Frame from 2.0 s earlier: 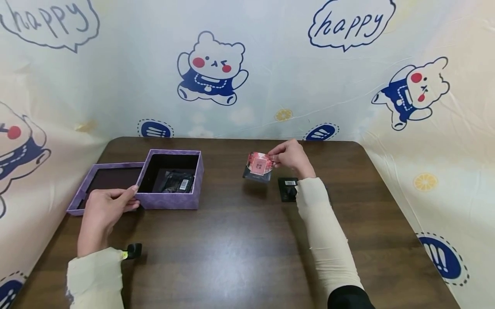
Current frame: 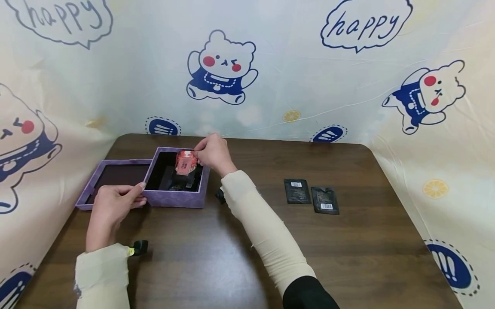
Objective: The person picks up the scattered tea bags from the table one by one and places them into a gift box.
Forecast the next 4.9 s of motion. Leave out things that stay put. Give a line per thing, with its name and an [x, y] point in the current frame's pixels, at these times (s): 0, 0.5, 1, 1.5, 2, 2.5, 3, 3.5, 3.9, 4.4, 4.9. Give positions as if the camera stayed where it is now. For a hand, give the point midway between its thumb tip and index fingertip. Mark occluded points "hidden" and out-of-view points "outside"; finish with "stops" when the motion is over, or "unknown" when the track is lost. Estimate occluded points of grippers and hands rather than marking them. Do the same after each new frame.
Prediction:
red and black tea bag: [185, 167] [187, 172] [188, 172] [187, 181] stops
right hand: [186, 153] [182, 160] [183, 160] [192, 156] [221, 157] [258, 160] [286, 167] [296, 179] [298, 182] [303, 181] [299, 176]

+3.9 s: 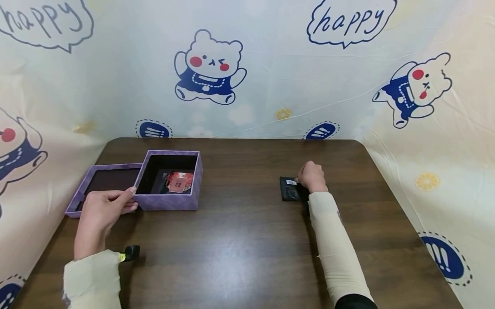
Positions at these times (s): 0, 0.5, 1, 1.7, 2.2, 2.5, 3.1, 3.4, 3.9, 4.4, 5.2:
black tea bag with barcode: [292, 189] [290, 189] [291, 187] [287, 168] [269, 159] [254, 156] [216, 156] [198, 157] [175, 163] [177, 171] [178, 176]
right hand: [291, 180] [296, 179] [291, 174] [293, 157] [277, 149] [260, 146] [222, 142] [204, 142] [179, 146] [173, 154] [171, 160]

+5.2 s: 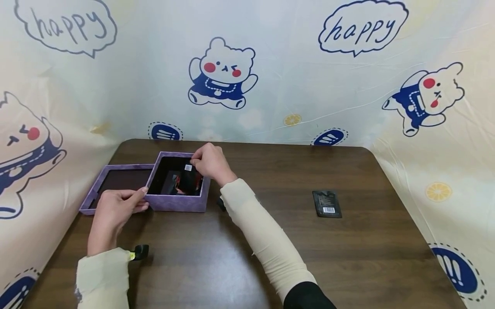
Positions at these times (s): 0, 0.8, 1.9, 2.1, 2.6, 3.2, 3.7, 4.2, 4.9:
right hand: [183, 162] [205, 155] [274, 165] [285, 169] [314, 177] [326, 187] [326, 191] [325, 192] [327, 194]

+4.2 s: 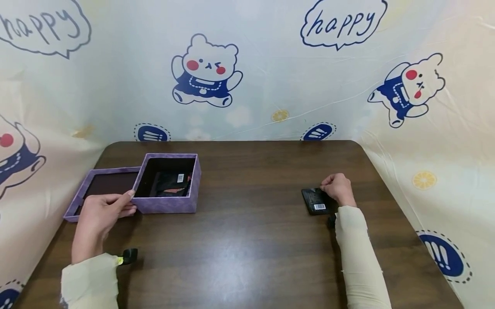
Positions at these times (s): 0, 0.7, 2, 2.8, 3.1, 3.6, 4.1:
black tea bag with barcode: [316, 201] [315, 199] [286, 168] [225, 161] [203, 162] [171, 165] [169, 173]
right hand: [315, 187] [317, 189] [296, 157] [234, 148] [212, 149] [181, 150] [174, 157]

